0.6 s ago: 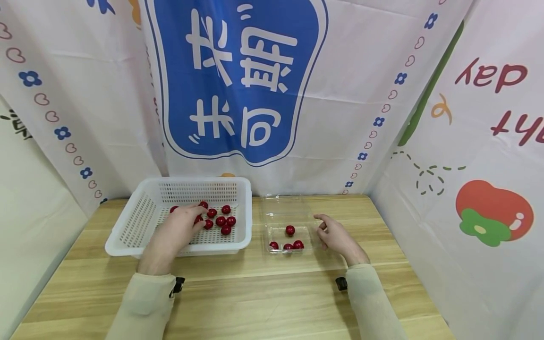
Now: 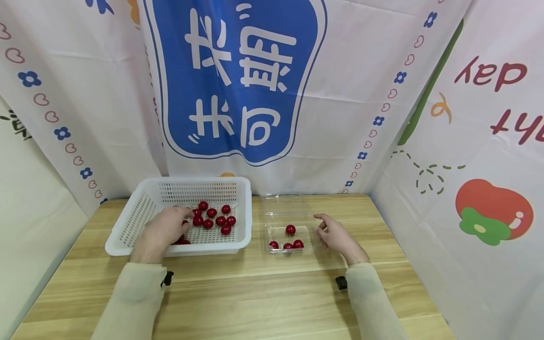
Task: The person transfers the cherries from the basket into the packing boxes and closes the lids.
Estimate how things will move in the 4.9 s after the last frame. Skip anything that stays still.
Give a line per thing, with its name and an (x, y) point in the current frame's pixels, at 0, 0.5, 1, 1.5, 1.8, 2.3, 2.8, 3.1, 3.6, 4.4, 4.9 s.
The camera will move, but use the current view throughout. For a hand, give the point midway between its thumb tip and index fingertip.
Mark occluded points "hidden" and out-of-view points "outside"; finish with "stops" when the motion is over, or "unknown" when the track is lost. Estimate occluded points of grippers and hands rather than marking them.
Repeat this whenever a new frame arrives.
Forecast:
red cherry: hidden hidden hidden (191, 233) (191, 231) (196, 221) (204, 216) (211, 214) (225, 214) (252, 224) (263, 229)
left hand: (185, 222) (184, 224) (185, 231) (187, 235) (187, 232) (193, 225) (203, 220) (210, 217) (222, 216) (248, 225) (261, 230)

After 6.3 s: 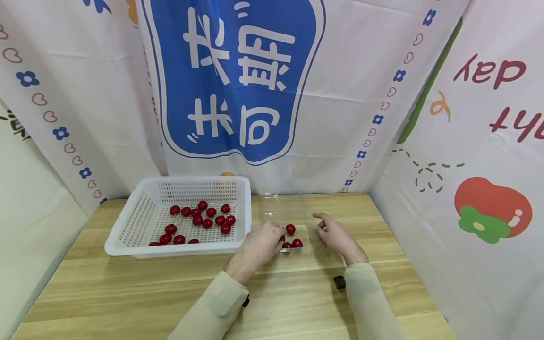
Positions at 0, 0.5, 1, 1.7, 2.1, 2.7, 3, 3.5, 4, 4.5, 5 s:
red cherry: (194, 241) (194, 241) (194, 241) hidden hidden hidden (197, 240) (199, 234) (206, 224) (217, 218) (231, 215)
left hand: (275, 238) (269, 232) (247, 219) (213, 222) (201, 230) (192, 238) (192, 239) (193, 238) (203, 228) (214, 220) (227, 217)

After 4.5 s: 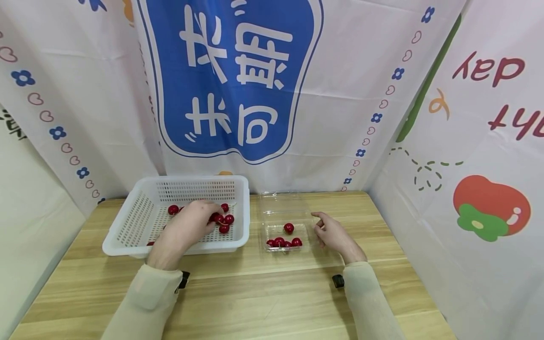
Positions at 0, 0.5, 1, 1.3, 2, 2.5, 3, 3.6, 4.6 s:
red cherry: (215, 217) (229, 214) (249, 220) (260, 225) (276, 236) hidden hidden (272, 234) (272, 234)
left hand: (213, 219) (225, 216) (244, 221) (256, 226) (271, 237) (272, 239) (271, 239) (240, 216) (180, 223)

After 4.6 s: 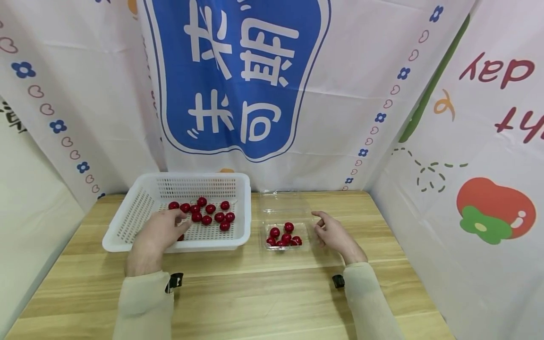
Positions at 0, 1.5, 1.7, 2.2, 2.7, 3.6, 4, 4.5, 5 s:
red cherry: (180, 237) (181, 228) (184, 224) (202, 216) (219, 216) (256, 223) (271, 227) (274, 230) (276, 232)
left hand: (181, 221) (177, 229) (180, 226) (199, 219) (216, 218) (251, 223) (263, 229) (274, 236) (271, 234)

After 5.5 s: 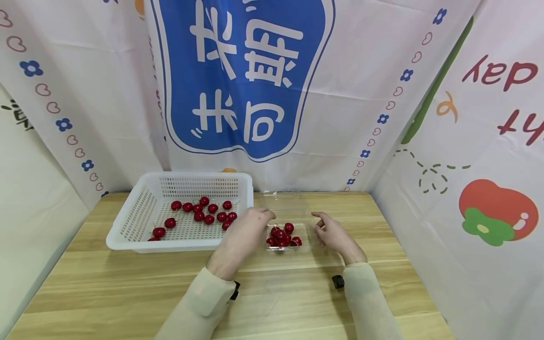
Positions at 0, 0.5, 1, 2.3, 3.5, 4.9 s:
red cherry: (170, 223) (170, 223) (170, 223) hidden (187, 220) (234, 217)
left hand: (263, 223) (240, 213) (217, 210) (176, 217) (186, 222) (231, 217)

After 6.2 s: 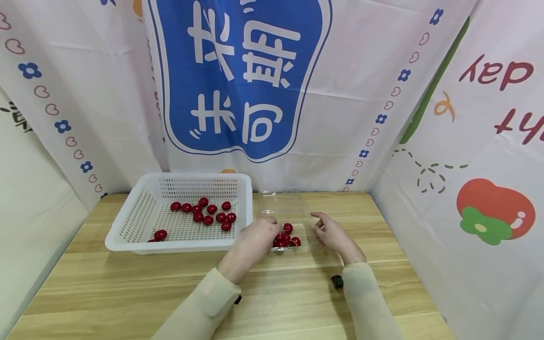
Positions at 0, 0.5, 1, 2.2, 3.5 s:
left hand: (267, 235) (272, 238) (270, 237) (248, 217) (183, 218)

